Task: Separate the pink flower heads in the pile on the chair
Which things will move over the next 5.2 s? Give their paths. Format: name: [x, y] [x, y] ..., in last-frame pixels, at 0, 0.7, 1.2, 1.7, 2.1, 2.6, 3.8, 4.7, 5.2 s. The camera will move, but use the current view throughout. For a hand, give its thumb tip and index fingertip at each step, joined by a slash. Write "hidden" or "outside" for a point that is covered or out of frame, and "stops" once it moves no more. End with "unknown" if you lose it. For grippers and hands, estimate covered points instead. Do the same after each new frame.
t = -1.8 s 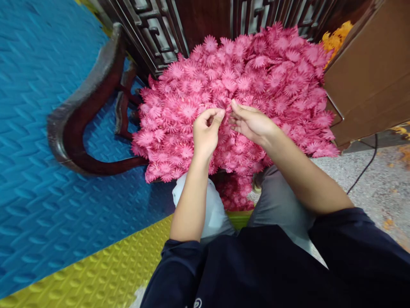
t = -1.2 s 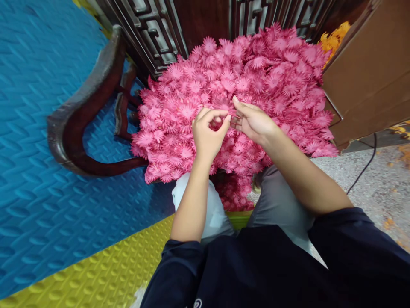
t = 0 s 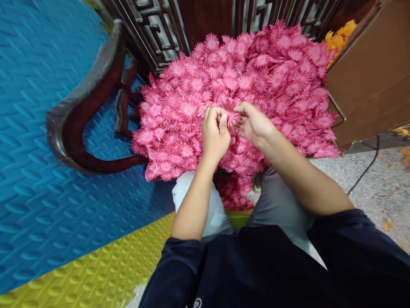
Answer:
stack of pink flower heads: [232, 118] [243, 115] [225, 109] [227, 109] [224, 111] [222, 111] [222, 109] [232, 111] [225, 107]
left hand: [229, 111]/[226, 119] [239, 117]/[235, 124] [224, 109]/[222, 118] [240, 116]/[225, 113] [221, 111]/[217, 118] [221, 115]/[218, 115] [216, 111]/[215, 115] [194, 110]/[187, 101] [196, 113]/[194, 102]
right hand: [232, 103]/[234, 112] [247, 93]/[242, 105] [224, 109]/[230, 112] [226, 108]/[235, 115] [224, 114]/[231, 114] [219, 113]/[225, 112] [226, 112]/[228, 113] [237, 108]/[242, 113] [226, 109]/[231, 114]

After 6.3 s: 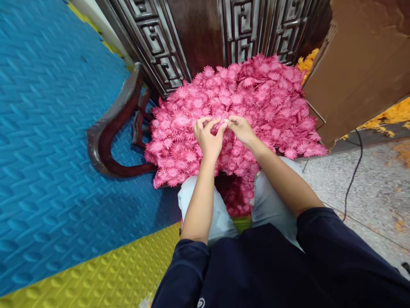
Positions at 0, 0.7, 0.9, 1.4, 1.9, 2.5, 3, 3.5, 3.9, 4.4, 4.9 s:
stack of pink flower heads: [224, 120] [220, 120] [219, 121] [219, 122] [218, 123] [221, 127] [220, 128] [218, 128] [224, 129] [222, 128] [218, 127]
left hand: [225, 124]/[221, 120] [220, 123]/[218, 121] [219, 125]/[218, 125] [218, 124]/[218, 128] [215, 124]/[217, 125] [217, 127]/[218, 130] [217, 127]/[214, 133] [216, 129]/[214, 134] [224, 127]/[217, 135] [219, 128]/[219, 132] [213, 127]/[214, 131]
right hand: [221, 119]/[227, 127] [221, 122]/[222, 125] [220, 124]/[220, 126] [223, 122]/[220, 117] [220, 127]/[221, 120] [220, 128]/[221, 125] [220, 127]/[220, 126] [219, 126]/[219, 126] [222, 123]/[224, 125] [222, 119]/[223, 122] [219, 123]/[217, 122]

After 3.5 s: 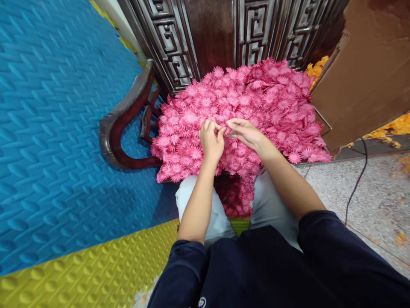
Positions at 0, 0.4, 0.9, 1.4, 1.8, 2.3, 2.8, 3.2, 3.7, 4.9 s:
stack of pink flower heads: [226, 127] [231, 129] [230, 127] [226, 126] [226, 127] [237, 128] [240, 122] [233, 127] [231, 127] [227, 126]
left hand: [224, 128]/[221, 133] [231, 127]/[224, 134] [226, 127]/[227, 131] [221, 126]/[221, 130] [217, 126]/[218, 129] [232, 128]/[231, 133] [213, 126]/[209, 121] [232, 127]/[229, 125] [229, 127]/[229, 128] [222, 123]/[222, 128]
right hand: [228, 125]/[227, 125] [230, 123]/[232, 124] [230, 118]/[231, 122] [227, 122]/[225, 121] [227, 116]/[229, 122] [234, 125]/[235, 123] [242, 113]/[243, 118] [233, 116]/[234, 121] [230, 118]/[233, 124] [228, 124]/[229, 125]

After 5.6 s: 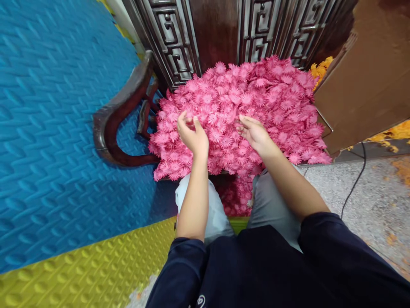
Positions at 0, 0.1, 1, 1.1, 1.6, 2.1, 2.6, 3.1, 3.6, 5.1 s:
stack of pink flower heads: [236, 122] [231, 122] [230, 125] [231, 124] [233, 122] [228, 124] [227, 121] [231, 123] [234, 120] [245, 116]
left hand: [192, 117]/[187, 112] [203, 119]/[201, 115] [227, 122]/[226, 127] [228, 123]/[227, 128] [224, 122]/[225, 128] [214, 123]/[216, 124] [225, 124]/[227, 125] [227, 123]/[228, 126] [233, 123]/[231, 123] [203, 119]/[205, 120]
right hand: [239, 116]/[239, 118] [235, 118]/[236, 120] [232, 121]/[232, 122] [232, 120]/[233, 122] [237, 117]/[239, 120] [232, 116]/[233, 124] [227, 122]/[232, 118] [232, 124]/[235, 125] [234, 121]/[239, 122] [249, 113]/[253, 117]

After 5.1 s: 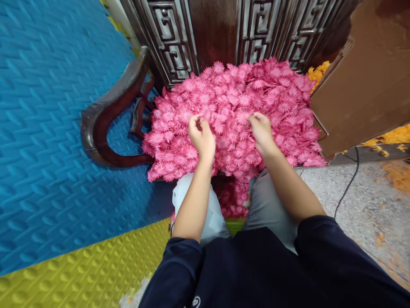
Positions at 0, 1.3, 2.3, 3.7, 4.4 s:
stack of pink flower heads: [243, 118] [229, 124] [228, 125] [230, 125] [232, 125]
left hand: [200, 121]/[203, 121] [229, 125]/[226, 121] [224, 124]/[219, 130] [229, 124]/[228, 127] [228, 124]/[228, 128]
right hand: [247, 116]/[252, 120] [232, 124]/[230, 124] [229, 126]/[227, 126] [232, 123]/[231, 123] [236, 124]/[234, 123]

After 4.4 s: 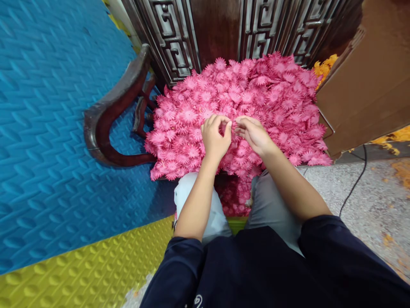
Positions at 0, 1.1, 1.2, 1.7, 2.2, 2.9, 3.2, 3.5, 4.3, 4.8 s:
left hand: [230, 122]/[229, 126] [234, 123]/[233, 127] [233, 123]/[232, 126] [227, 123]/[227, 126] [234, 122]/[232, 127] [234, 124]/[233, 122] [228, 124]/[228, 128] [226, 123]/[226, 129] [229, 126]/[225, 137] [215, 134]/[213, 145]
right hand: [237, 122]/[236, 121] [244, 115]/[244, 117] [242, 114]/[242, 117] [233, 127]/[234, 121] [235, 125]/[239, 127] [234, 119]/[238, 122] [233, 124]/[235, 125] [235, 125]/[234, 123] [251, 121]/[255, 124] [273, 139]/[277, 143]

